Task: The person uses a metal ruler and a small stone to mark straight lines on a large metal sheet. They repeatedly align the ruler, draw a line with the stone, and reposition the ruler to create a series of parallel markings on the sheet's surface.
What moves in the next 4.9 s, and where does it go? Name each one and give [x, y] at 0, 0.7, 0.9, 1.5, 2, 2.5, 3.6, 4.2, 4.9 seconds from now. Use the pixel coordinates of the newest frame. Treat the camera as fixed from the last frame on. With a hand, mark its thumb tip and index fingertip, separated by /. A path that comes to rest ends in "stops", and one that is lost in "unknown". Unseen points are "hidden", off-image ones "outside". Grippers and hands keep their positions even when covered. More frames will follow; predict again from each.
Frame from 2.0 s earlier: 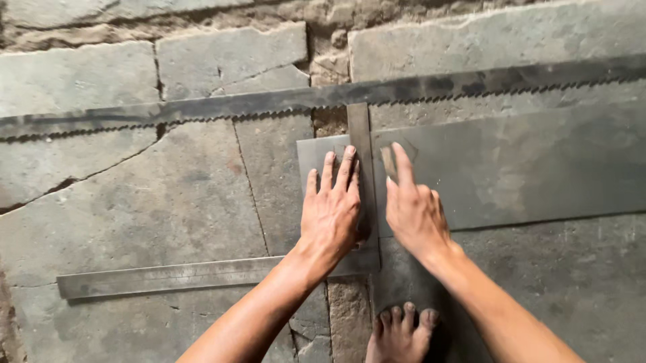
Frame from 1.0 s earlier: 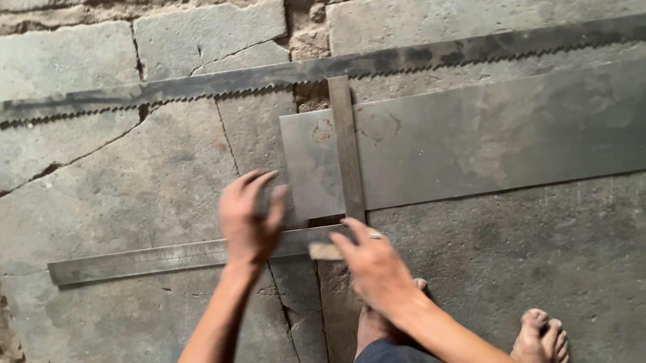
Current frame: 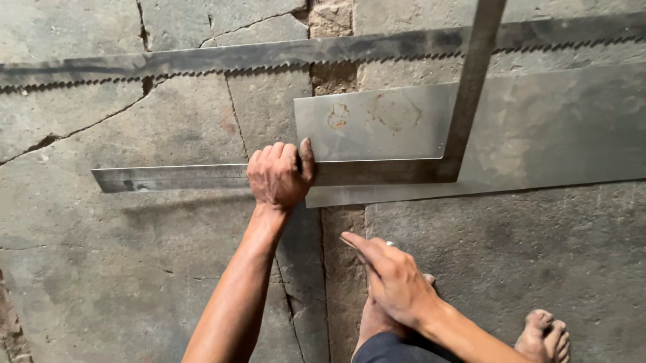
L-shaped metal ruler: [313, 173] [319, 176] [320, 177] [320, 175] [303, 101] [301, 96] [308, 101] [308, 98] [241, 250]
small marking stone: [350, 243] [359, 206] [356, 201] [361, 240] [365, 271] [360, 265] [349, 126] [347, 127] [332, 241]
left hand: [307, 141]/[292, 164] [307, 143]/[298, 166] [307, 144]/[298, 166] [307, 142]/[297, 164] [291, 61]/[278, 93] [288, 54]/[278, 85] [292, 61]/[285, 89] [291, 59]/[285, 83] [226, 218]/[220, 237]
right hand: [364, 260]/[346, 232] [360, 219]/[366, 202] [359, 210]/[364, 194] [359, 261]/[377, 254] [370, 274]/[372, 262] [361, 267]/[364, 255] [347, 135]/[356, 118] [339, 161]/[354, 148] [344, 253]/[336, 220]

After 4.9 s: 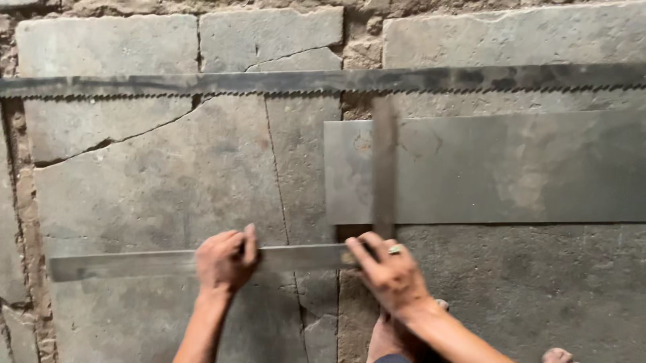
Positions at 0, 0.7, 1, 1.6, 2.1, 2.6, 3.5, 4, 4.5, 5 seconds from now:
L-shaped metal ruler: [262, 259] [258, 258] [258, 264] [258, 260] [257, 259] [254, 258] [238, 253] [239, 254] [238, 254] [348, 292]
small marking stone: [349, 258] [341, 259] [341, 263] [341, 262] [340, 260] [339, 260] [392, 160] [409, 204] [428, 251] [447, 300]
left hand: [251, 227]/[243, 245] [258, 270]/[241, 245] [258, 278]/[241, 252] [258, 274]/[240, 249] [258, 271]/[239, 246] [257, 271]/[239, 247] [352, 207]/[352, 135] [352, 192]/[353, 134] [343, 197]/[330, 143] [335, 308]/[331, 272]
right hand: [360, 271]/[355, 238] [340, 268]/[344, 240] [342, 272]/[347, 244] [340, 271]/[347, 242] [339, 269]/[346, 240] [337, 269]/[344, 241] [396, 175]/[393, 158] [380, 161]/[375, 126] [368, 272]/[348, 237] [484, 313]/[453, 268]

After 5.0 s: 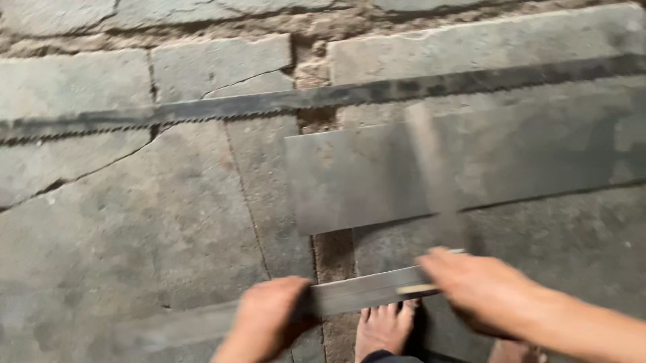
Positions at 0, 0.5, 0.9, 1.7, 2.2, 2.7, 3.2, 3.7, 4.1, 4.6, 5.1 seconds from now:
L-shaped metal ruler: [325, 298] [396, 237] [368, 199] [380, 197] [385, 192] [389, 195] stops
small marking stone: [416, 289] [500, 242] [441, 187] [440, 244] [435, 216] [428, 212] [438, 303] [427, 281] [450, 209] [433, 211] [415, 214]
left hand: [315, 316]/[307, 282] [358, 244]/[357, 219] [330, 213]/[324, 189] [338, 211]/[334, 193] [341, 207]/[336, 190] [341, 210]/[336, 193] [346, 204]/[337, 192] [344, 211]/[338, 191] [344, 213]/[338, 191] [347, 210]/[339, 195] [346, 207]/[338, 201]
right hand: [449, 295]/[417, 259] [491, 253]/[501, 220] [428, 197]/[455, 169] [448, 257]/[439, 221] [435, 224]/[441, 208] [430, 221]/[435, 206] [444, 298]/[437, 284] [433, 282]/[431, 272] [448, 215]/[456, 201] [448, 245]/[454, 238] [411, 220]/[417, 204]

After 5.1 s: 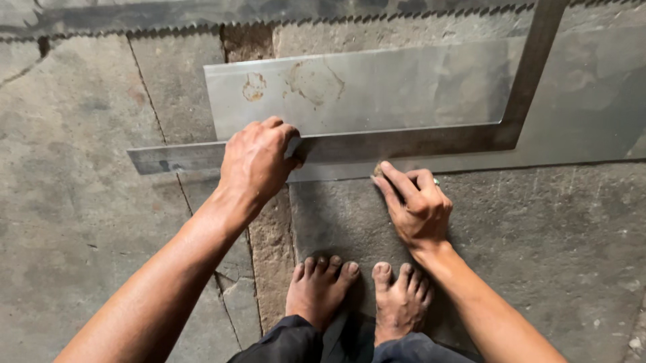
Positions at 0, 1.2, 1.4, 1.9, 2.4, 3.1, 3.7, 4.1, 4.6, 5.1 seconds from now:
L-shaped metal ruler: [353, 146] [356, 149] [295, 219] [237, 216] [235, 215] [236, 214] [251, 217] [285, 213] [286, 213] [276, 213]
small marking stone: [378, 170] [398, 173] [411, 208] [336, 220] [335, 219] [332, 219] [330, 219] [386, 221] [383, 220] [452, 155]
left hand: [299, 156]/[292, 148] [301, 163]/[293, 141] [327, 252]/[336, 229] [344, 282]/[352, 264] [333, 267]/[338, 238] [354, 200]/[359, 128] [267, 230]/[254, 195] [278, 221]/[259, 190] [278, 220]/[257, 189] [396, 202]/[401, 135]
right hand: [374, 177]/[383, 159] [384, 212]/[392, 177] [406, 210]/[409, 178] [330, 224]/[333, 191] [328, 222]/[330, 188] [381, 160]/[385, 109] [330, 225]/[326, 179] [383, 223]/[385, 187] [382, 222]/[384, 184] [447, 163]/[464, 124]

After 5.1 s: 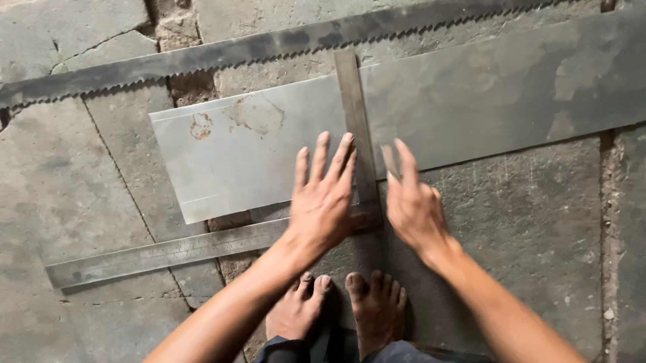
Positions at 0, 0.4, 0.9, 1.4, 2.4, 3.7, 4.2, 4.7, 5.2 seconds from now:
L-shaped metal ruler: [240, 240] [240, 241] [246, 244] [297, 265] [331, 158] [325, 164] [327, 161] stops
small marking stone: [390, 161] [388, 195] [318, 234] [389, 254] [404, 187] [348, 284] [376, 177] [375, 177] [364, 197]
large metal sheet: [414, 109] [414, 109] [432, 116] [346, 130] [323, 118] stops
left hand: [355, 213]/[346, 151] [348, 215]/[346, 155] [210, 171]/[180, 172] [143, 207]/[129, 186] [286, 180]/[283, 154] [284, 187]/[279, 157] [284, 184]/[279, 157] [284, 186]/[279, 157] [285, 178]/[279, 154]
right hand: [387, 170]/[394, 133] [395, 215]/[399, 174] [342, 235]/[332, 212] [389, 276]/[394, 242] [400, 196]/[398, 172] [354, 280]/[357, 263] [375, 184]/[381, 167] [375, 185]/[381, 168] [371, 240]/[381, 231]

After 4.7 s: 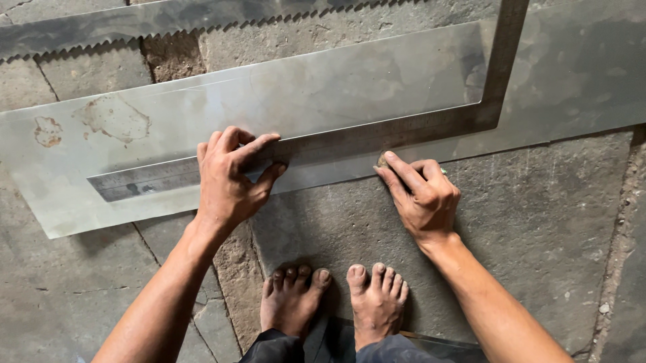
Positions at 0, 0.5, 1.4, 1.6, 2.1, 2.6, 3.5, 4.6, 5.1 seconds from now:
L-shaped metal ruler: [333, 144] [336, 141] [321, 50] [319, 52] [325, 55] [325, 59] [322, 59] [328, 55] [321, 54]
small marking stone: [383, 161] [369, 184] [345, 225] [339, 220] [351, 81] [346, 79] [340, 206] [368, 77] [385, 123]
left hand: [282, 169]/[276, 137] [283, 161]/[276, 133] [273, 84]/[258, 47] [274, 85]/[260, 46] [272, 88]/[256, 51] [267, 90]/[253, 52] [273, 90]/[259, 51] [278, 86]/[265, 50] [280, 81]/[258, 33]
right hand: [382, 171]/[390, 152] [375, 230]/[384, 219] [345, 230]/[350, 218] [341, 226]/[344, 215] [350, 93]/[358, 71] [343, 78]/[354, 72] [345, 212]/[347, 204] [364, 84]/[372, 65] [370, 160]/[391, 116]

